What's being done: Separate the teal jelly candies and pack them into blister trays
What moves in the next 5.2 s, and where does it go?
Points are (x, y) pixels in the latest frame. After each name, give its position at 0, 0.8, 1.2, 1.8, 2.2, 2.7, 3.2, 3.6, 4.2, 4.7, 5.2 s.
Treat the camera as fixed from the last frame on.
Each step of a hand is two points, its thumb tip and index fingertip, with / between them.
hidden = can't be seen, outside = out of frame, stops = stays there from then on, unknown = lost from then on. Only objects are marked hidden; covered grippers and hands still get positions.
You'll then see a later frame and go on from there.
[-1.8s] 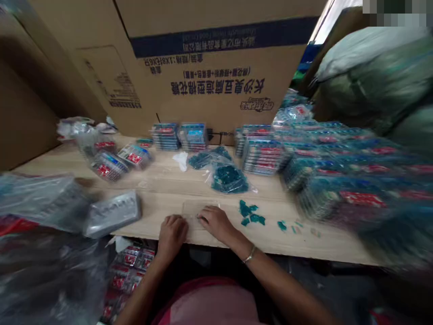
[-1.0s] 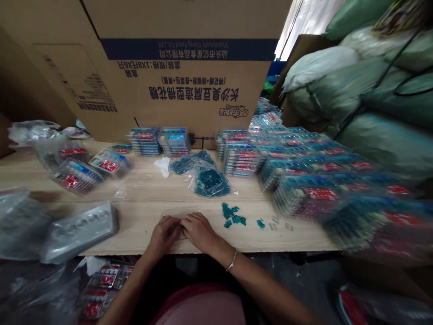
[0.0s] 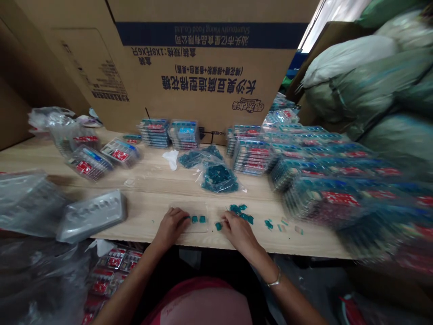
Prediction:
teal jelly candy: hidden hidden (237, 217) (237, 225) (213, 255) (199, 254) (181, 235) (172, 213) (162, 188) stops
teal jelly candy: (219, 226) (179, 222) stops
left hand: (188, 219)/(191, 218) (167, 231)/(172, 216) (169, 228)/(171, 216) (237, 229)/(236, 227) (221, 256)/(212, 255) (200, 256)/(193, 257) (175, 235)/(173, 227) (163, 228)/(168, 226) (138, 184)/(140, 181) (126, 160)/(126, 160) (123, 155)/(122, 159)
right hand: (225, 223)/(219, 221) (177, 224)/(174, 224) (237, 218)/(232, 221) (237, 229)/(236, 229) (217, 262)/(224, 256) (196, 263)/(207, 259) (182, 236)/(182, 239) (171, 226)/(170, 227) (217, 226)/(213, 225) (220, 227)/(215, 227) (214, 231)/(208, 221)

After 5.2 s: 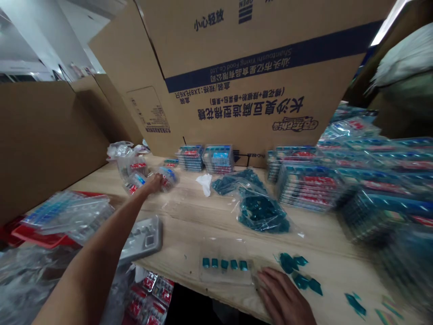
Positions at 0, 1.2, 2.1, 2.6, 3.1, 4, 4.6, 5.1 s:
clear blister tray for teal candies: (226, 264) (209, 219) stops
blister tray with red pieces and blue tool: (164, 176) (229, 267) (237, 270) (236, 272) (240, 262) (240, 268) (243, 272) (243, 272)
small beige and green candy: hidden (216, 268) (217, 272) (218, 274) (218, 267) (221, 276) (226, 293) (224, 299)
left hand: (164, 180)/(163, 183) (212, 269)/(212, 263) (212, 281)/(218, 274) (214, 285)/(218, 282) (214, 278)/(216, 267) (219, 284)/(219, 272) (225, 292)/(226, 283) (223, 292)/(216, 285)
right hand: (261, 292)/(251, 274) (234, 271)/(228, 272) (219, 288)/(216, 275) (233, 269)/(228, 272) (218, 284)/(220, 271) (224, 281)/(227, 283) (229, 290)/(218, 283) (226, 288)/(218, 291)

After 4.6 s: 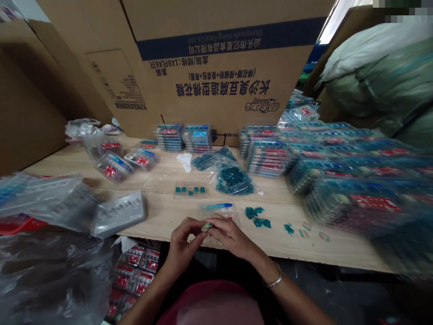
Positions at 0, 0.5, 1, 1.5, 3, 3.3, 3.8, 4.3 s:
clear blister tray for teal candies: (190, 190) (190, 190) (190, 190) (190, 190) (190, 190) (190, 190) (185, 193) (184, 208)
small beige and green candy: (206, 227) (204, 229) (204, 227) (207, 245) (202, 224) (203, 227) (205, 232) (205, 232)
teal jelly candy: (178, 190) (178, 190) (178, 190) (178, 190) (178, 190) (178, 190) (171, 197) hidden
teal jelly candy: (183, 190) (183, 190) (183, 190) (183, 190) (183, 190) (183, 190) (177, 195) (176, 209)
teal jelly candy: (191, 193) (191, 193) (191, 193) (191, 193) (191, 193) (191, 193) (185, 195) (185, 209)
left hand: (205, 233)/(205, 228) (203, 233)/(198, 231) (203, 234)/(198, 236) (204, 251)/(204, 251) (200, 230)/(202, 221) (200, 226)/(203, 213) (179, 204)/(179, 208) (176, 216)/(176, 213)
right hand: (207, 230)/(199, 229) (206, 229)/(200, 234) (206, 228)/(199, 231) (213, 246)/(207, 242) (209, 223)/(206, 225) (209, 228)/(207, 233) (208, 228)/(205, 232) (205, 213)/(201, 216)

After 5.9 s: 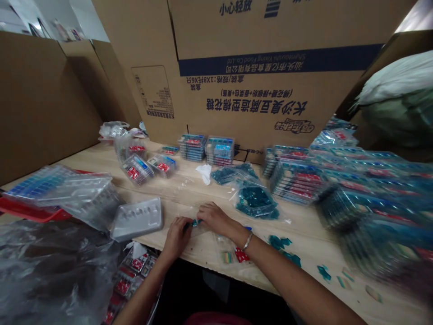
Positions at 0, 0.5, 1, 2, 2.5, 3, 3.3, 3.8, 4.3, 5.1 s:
blister tray with red pieces and blue tool: (233, 248) (233, 248) (233, 248) (240, 242) stops
teal jelly candy: (195, 223) (194, 223) (203, 221) (300, 255) hidden hidden hidden hidden hidden hidden
teal jelly candy: hidden hidden hidden hidden hidden hidden hidden (303, 278) (249, 263) (202, 221)
left hand: (190, 226)/(194, 224) (193, 225)/(196, 220) (199, 223)/(201, 218) (246, 251)/(248, 247) (296, 263)/(306, 262) (300, 262)/(304, 265) (296, 262)/(305, 265) (302, 275)/(297, 268) (248, 260)/(240, 258) (193, 244)/(191, 240)
right hand: (200, 222)/(200, 222) (202, 221)/(203, 224) (204, 221)/(201, 220) (300, 258)/(291, 251) (304, 263)/(303, 266) (318, 272)/(313, 270) (344, 295)/(341, 292) (304, 281)/(304, 274) (253, 268)/(251, 262) (216, 221)/(211, 223)

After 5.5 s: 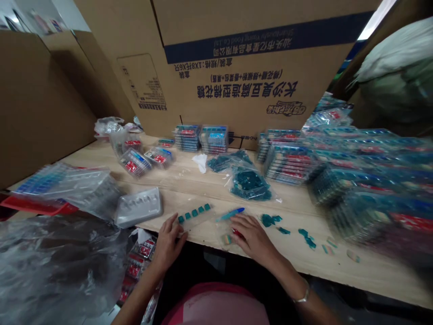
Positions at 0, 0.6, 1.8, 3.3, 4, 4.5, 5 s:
clear blister tray for teal candies: (194, 215) (193, 228) (227, 225) (246, 222) (258, 166) (237, 153) (237, 150)
blister tray with red pieces and blue tool: (231, 227) (229, 223) (226, 228) (245, 224) (258, 169) (237, 154) (237, 151)
plastic bag of teal candies: (243, 176) (243, 176) (243, 176) (242, 173) (228, 187) stops
small beige and green candy: (227, 239) (222, 235) (218, 235) hidden hidden hidden hidden
teal jelly candy: (181, 219) (174, 237) hidden hidden hidden hidden hidden
teal jelly candy: (187, 216) (182, 231) hidden hidden hidden hidden hidden
teal jelly candy: (194, 213) (191, 228) hidden hidden hidden hidden hidden
left hand: (185, 233)/(184, 232) (178, 245)/(182, 246) (210, 218)/(214, 209) (232, 187)/(231, 178) unknown
right hand: (233, 233)/(227, 228) (234, 232)/(231, 214) (246, 227)/(242, 214) (261, 242)/(256, 221) (266, 178)/(260, 165) (246, 158)/(239, 152) (240, 153)/(236, 150)

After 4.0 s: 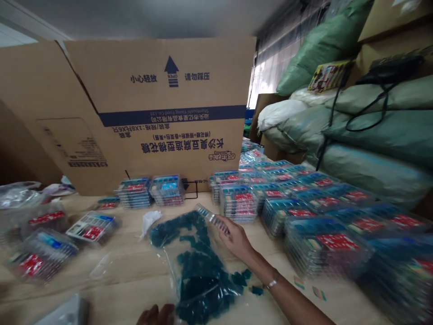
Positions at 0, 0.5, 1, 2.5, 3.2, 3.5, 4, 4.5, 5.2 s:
clear blister tray for teal candies: (214, 219) (195, 202) (195, 198) (199, 201) stops
blister tray with red pieces and blue tool: (214, 221) (195, 203) (195, 198) (199, 202) stops
blister tray with red pieces and blue tool: (92, 228) (92, 228) (92, 228) (101, 228) (99, 229) (101, 231) (101, 232) (103, 231) (104, 234)
right hand: (224, 232)/(215, 217) (204, 207)/(196, 201) (198, 202)/(194, 198) (208, 322)/(198, 297) (206, 310)/(200, 290) (205, 309)/(200, 290) (207, 309)/(199, 289) (153, 259)/(145, 255) (117, 236)/(119, 236)

